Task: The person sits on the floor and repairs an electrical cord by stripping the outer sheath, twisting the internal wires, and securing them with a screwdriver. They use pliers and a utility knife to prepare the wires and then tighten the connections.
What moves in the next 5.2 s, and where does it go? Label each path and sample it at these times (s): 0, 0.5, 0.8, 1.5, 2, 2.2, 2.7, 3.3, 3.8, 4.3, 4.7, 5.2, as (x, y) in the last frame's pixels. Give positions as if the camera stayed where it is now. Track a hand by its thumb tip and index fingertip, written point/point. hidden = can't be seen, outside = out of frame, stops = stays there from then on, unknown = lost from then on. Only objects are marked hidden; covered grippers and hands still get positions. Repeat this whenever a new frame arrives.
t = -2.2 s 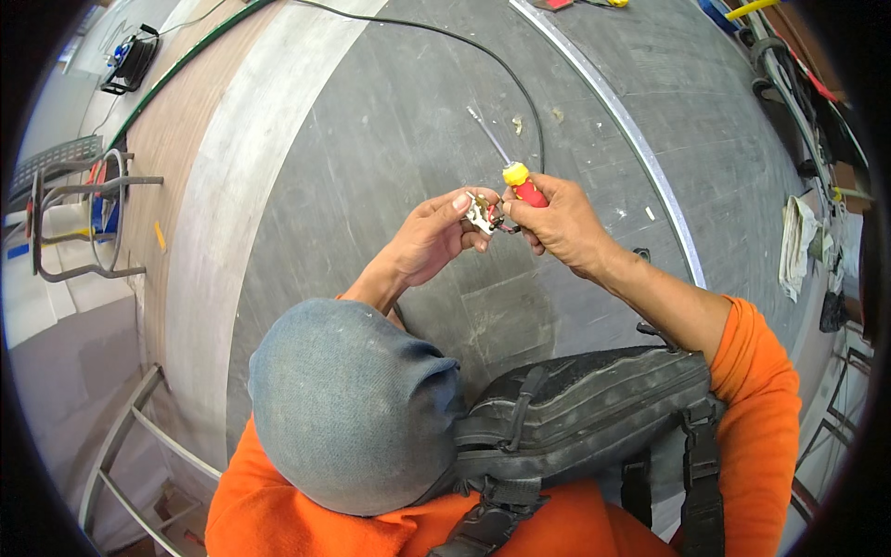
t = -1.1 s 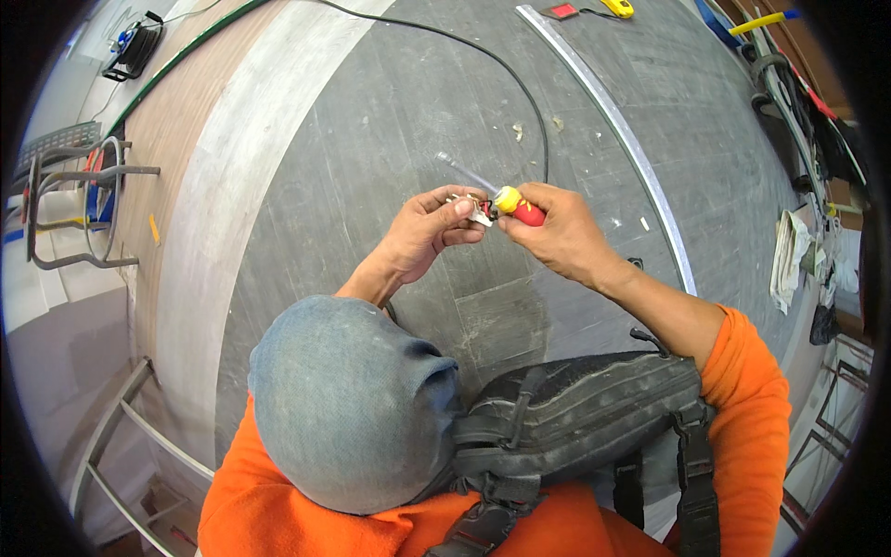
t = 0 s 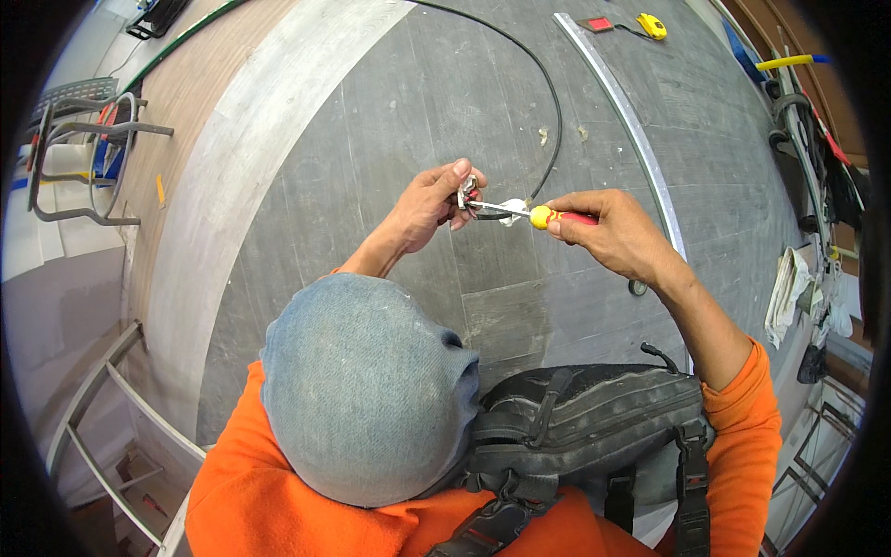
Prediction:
red and yellow screwdriver: (543, 217) (540, 218) (532, 225) (529, 226) (523, 244) (516, 235) (524, 205) (521, 192) stops
white plug insert with metal pins: (466, 194) (462, 197) (459, 200) (461, 202) (460, 205) (457, 202) (451, 190) (450, 203) stops
black electrical cord: (547, 78) (548, 83) (546, 86) (547, 86) (548, 91) (553, 95) (553, 87) stops
left hand: (463, 157)/(483, 187) (463, 160)/(479, 199) (457, 168)/(473, 205) (460, 168)/(473, 207) (460, 169)/(468, 209) (455, 168)/(467, 207) (444, 163)/(466, 189) (441, 179)/(466, 199) (441, 179)/(464, 198) (443, 189)/(463, 205) (440, 187)/(463, 203) (438, 181)/(464, 198)
right hand: (552, 229)/(553, 216) (552, 227)/(551, 214) (541, 233)/(547, 222) (535, 241)/(537, 213) (527, 240)/(532, 263) (523, 245)/(535, 235) (567, 167)/(566, 180) (549, 170)/(553, 160) (555, 172)/(554, 163) (552, 180)/(554, 166) (553, 180)/(551, 167) (554, 176)/(544, 166)

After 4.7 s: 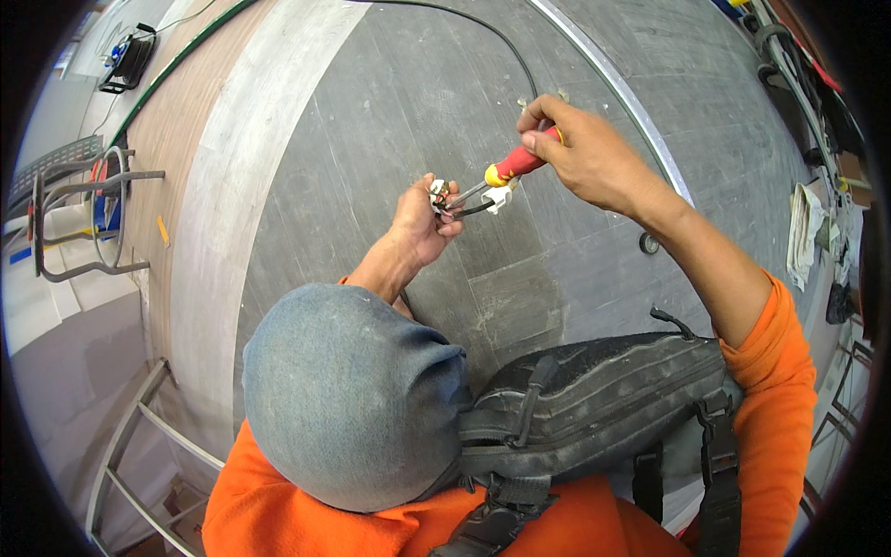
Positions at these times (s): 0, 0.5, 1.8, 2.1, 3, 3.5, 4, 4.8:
red and yellow screwdriver: (501, 171) (501, 166) (586, 247) (581, 251) (539, 172) (594, 218) (567, 166) (564, 170)
white plug insert with metal pins: (440, 195) (439, 189) (490, 184) (493, 194) (488, 183) (491, 187) (514, 231) (515, 237)
black electrical cord: (515, 52) (518, 50) (540, 53) (535, 53) (535, 52) (519, 48) (503, 61) (503, 64)
white plug cover: (497, 198) (498, 194) hidden hidden hidden (538, 193) (540, 223) (540, 226)
left hand: (427, 176)/(452, 187) (423, 170)/(452, 182) (488, 198)/(491, 172) (497, 211)/(498, 180) (489, 198)/(485, 167) (474, 176)/(496, 169) (502, 199)/(530, 211) (505, 206)/(532, 217)
right hand: (532, 146)/(529, 133) (531, 142)/(520, 134) (518, 183)/(525, 192) (514, 180)/(524, 189) (506, 178)/(517, 179) (536, 127)/(530, 133) (581, 49)/(565, 33) (578, 53)/(561, 44)

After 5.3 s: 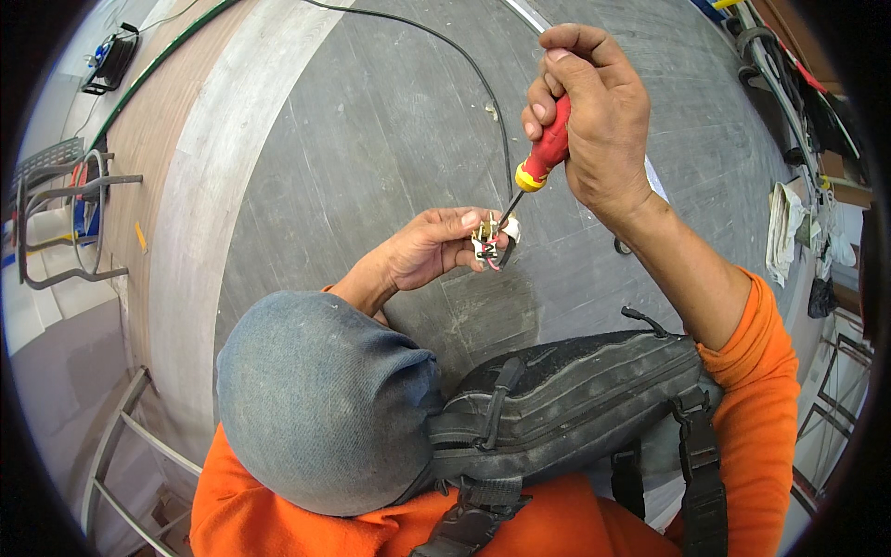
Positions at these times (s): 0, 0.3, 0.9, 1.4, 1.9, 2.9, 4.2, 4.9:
red and yellow screwdriver: (535, 170) (516, 176) (518, 184) (519, 170) (527, 173) (530, 163) (515, 175) (505, 177)
white plug insert with metal pins: (486, 240) (481, 242) (472, 239) (463, 231) (464, 231) (458, 219) (462, 225) (454, 230)
black electrical cord: (476, 67) (480, 67) (485, 62) (492, 72) (496, 75) (497, 78) (492, 68) (494, 67)
left hand: (476, 210)/(506, 222) (475, 211)/(496, 221) (466, 212)/(486, 220) (453, 204)/(479, 216) (452, 205)/(475, 210) (442, 197)/(471, 199) (451, 201)/(475, 205) (446, 203)/(469, 208)
right hand: (553, 54)/(534, 49) (511, 85)/(540, 116) (527, 152)/(524, 136) (540, 141)/(542, 125) (543, 133)/(567, 133) (549, 123)/(573, 135) (519, 145)/(537, 125) (521, 150)/(526, 125)

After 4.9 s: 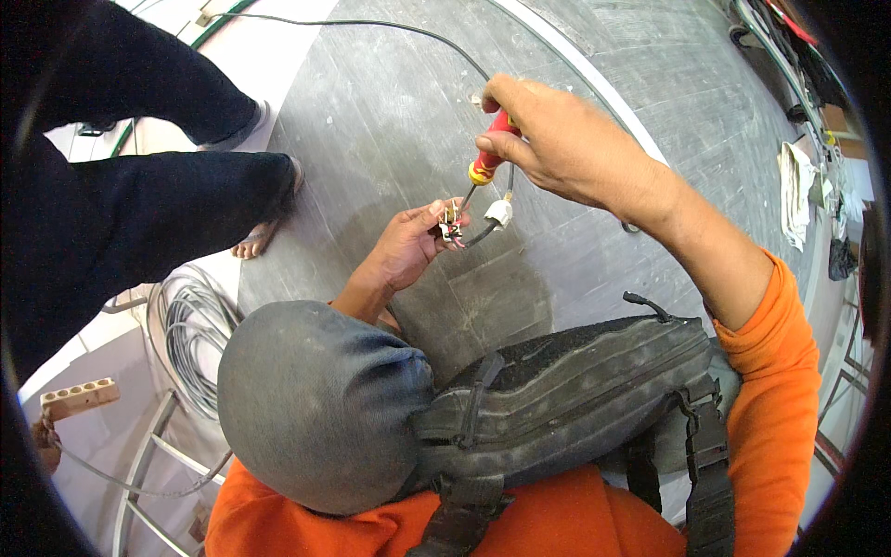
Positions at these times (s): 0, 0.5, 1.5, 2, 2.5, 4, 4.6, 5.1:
red and yellow screwdriver: (484, 167) (485, 175) (484, 166) (507, 177) (534, 233) (571, 239) (564, 170) (675, 113)
white plug insert with metal pins: (450, 227) (453, 233) (448, 228) (446, 192) (441, 187) (394, 189) (408, 187) (431, 184)
black electrical cord: (468, 58) (467, 61) (475, 62) (484, 60) (473, 55) (500, 57) (460, 11) outside
left hand: (438, 200)/(463, 203) (440, 207)/(463, 211) (436, 203)/(460, 207) (425, 179)/(449, 163) (429, 184)/(442, 166) (379, 191)/(374, 175) (517, 121)/(512, 93) (645, 25)/(636, 22)
right hand: (497, 137)/(498, 111) (521, 144)/(511, 124) (489, 140)/(481, 128) (479, 189)/(485, 182) (462, 186)/(464, 193) (509, 212)/(507, 210) (515, 83)/(505, 88) (678, 15)/(663, 12)

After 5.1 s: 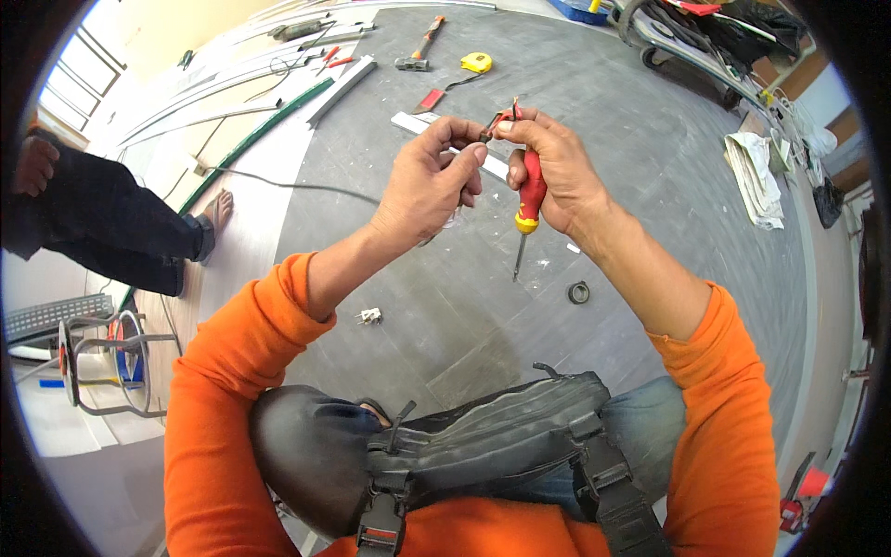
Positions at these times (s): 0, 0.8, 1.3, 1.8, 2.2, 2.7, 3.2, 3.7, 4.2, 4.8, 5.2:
red and yellow screwdriver: (529, 209) (569, 209) (503, 283) (489, 277) (543, 269) (544, 253) (559, 251) (552, 259) (551, 266) (517, 317) (506, 333)
black electrical cord: (348, 192) (349, 208) (388, 264) (395, 263) (372, 282) (354, 258) (352, 259) (341, 257) (352, 259) (309, 255) (321, 242)
white plug cover: hidden (433, 231) (417, 198) (426, 165) (431, 228) (435, 302) (426, 311) (414, 315) (413, 320) (390, 310) (405, 350)
left hand: (483, 148)/(484, 143) (476, 172)/(485, 175) (381, 116)/(399, 115) (419, 123)/(443, 144) (459, 197)/(467, 206) (489, 205)/(492, 221) (493, 223)/(497, 226) (470, 185)/(472, 190) (467, 183)/(474, 193) (454, 172)/(458, 184) (430, 263)/(441, 268)
right hand: (504, 124)/(499, 124) (531, 126)/(521, 119) (427, 235)/(426, 231) (429, 210)/(426, 217) (474, 221)/(463, 199) (499, 172)/(489, 184) (485, 184)/(500, 197) (479, 187)/(493, 199) (475, 205)/(487, 225) (473, 203)/(483, 211) (475, 315)/(478, 309)

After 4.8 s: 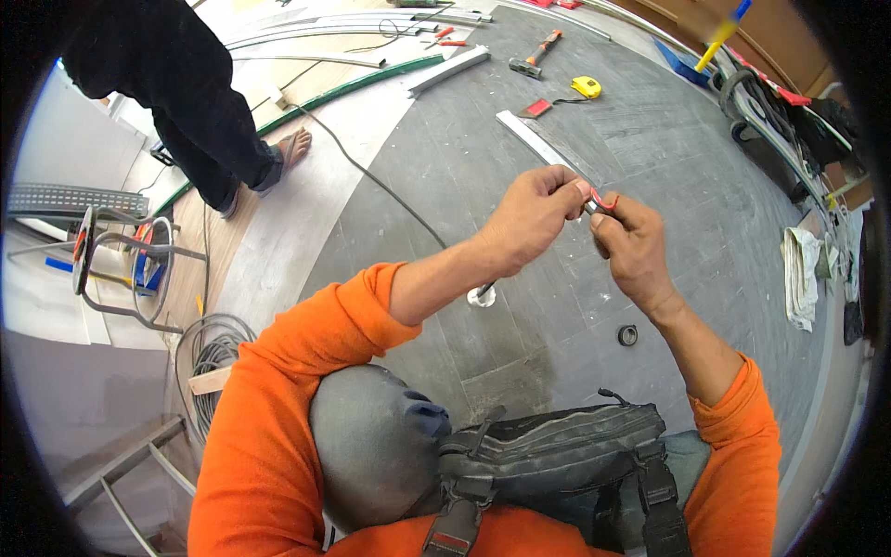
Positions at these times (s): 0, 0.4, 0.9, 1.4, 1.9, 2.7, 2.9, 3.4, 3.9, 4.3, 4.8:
red and yellow screwdriver: (586, 339) (560, 352) (530, 348) stops
black electrical cord: (415, 213) (413, 206) (356, 200) (342, 179) (368, 184) (394, 197) (384, 171) (481, 184) (447, 189) (422, 178) (418, 171)
white plug cover: (482, 295) (465, 339) (438, 319) (412, 299) (426, 341) (442, 293) (478, 295) (555, 261) (517, 260) (498, 254) (494, 251)
orange-handled pliers: (81, 242) (81, 242) (81, 242) (81, 242) (87, 243) (277, 160) (495, 138) (724, 169) (673, 236) (655, 218) (678, 211)
left hand: (590, 184)/(585, 196) (519, 262)/(524, 269) (454, 273)/(461, 280) (371, 297)/(384, 302) (106, 248)/(94, 227) (290, 201)/(282, 181) (491, 190)/(499, 171) (643, 196)/(630, 174) (613, 158)/(608, 148) (596, 135)/(595, 129) (585, 117)/(597, 117)
right hand: (596, 219)/(600, 229) (534, 325)/(536, 321) (449, 283)/(444, 269) (385, 288)/(390, 291) (410, 320)/(414, 321) (437, 216)/(424, 237) (566, 129)/(512, 176) (705, 147)/(680, 140) (654, 274)/(620, 235) (641, 257)/(600, 201) (669, 206)/(631, 199)

